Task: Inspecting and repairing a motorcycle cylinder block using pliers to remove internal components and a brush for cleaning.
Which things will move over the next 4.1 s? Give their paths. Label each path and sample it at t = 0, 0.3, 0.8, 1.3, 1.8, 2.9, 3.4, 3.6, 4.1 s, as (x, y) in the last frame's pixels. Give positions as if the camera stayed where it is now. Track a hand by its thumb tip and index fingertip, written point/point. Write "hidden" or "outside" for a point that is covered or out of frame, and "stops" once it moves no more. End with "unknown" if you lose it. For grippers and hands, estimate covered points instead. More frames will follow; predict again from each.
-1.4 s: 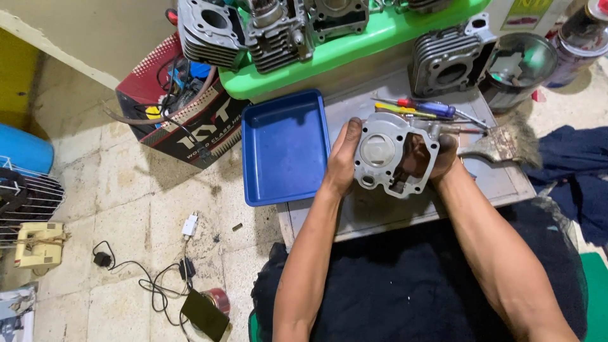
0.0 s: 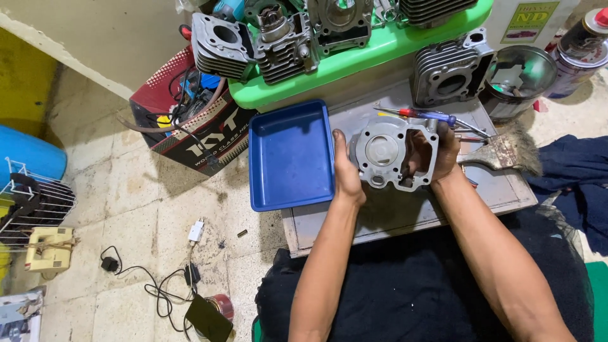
silver motorcycle cylinder block: (395, 153) (386, 160) (365, 154) (349, 172) (346, 172) (354, 158) (352, 159) (357, 159) (355, 150)
worn wooden-handled paintbrush: (500, 153) (500, 153) (500, 153) (479, 143) (463, 135) (452, 183) (418, 149) (409, 139) (401, 191)
left hand: (336, 131)/(365, 123) (354, 149)/(371, 143) (335, 152)/(357, 145) (310, 185)/(344, 144) (306, 186)/(345, 143) (353, 179)/(329, 149) (392, 187)/(315, 141) (394, 191)/(324, 135) (387, 184)/(319, 129)
right hand: (445, 126)/(422, 149) (402, 123)/(389, 126) (359, 147)/(377, 113) (452, 161)/(452, 138) (475, 152)/(484, 134) (423, 198)/(422, 174) (407, 161)/(403, 139) (386, 147)/(392, 121) (400, 202)/(388, 193)

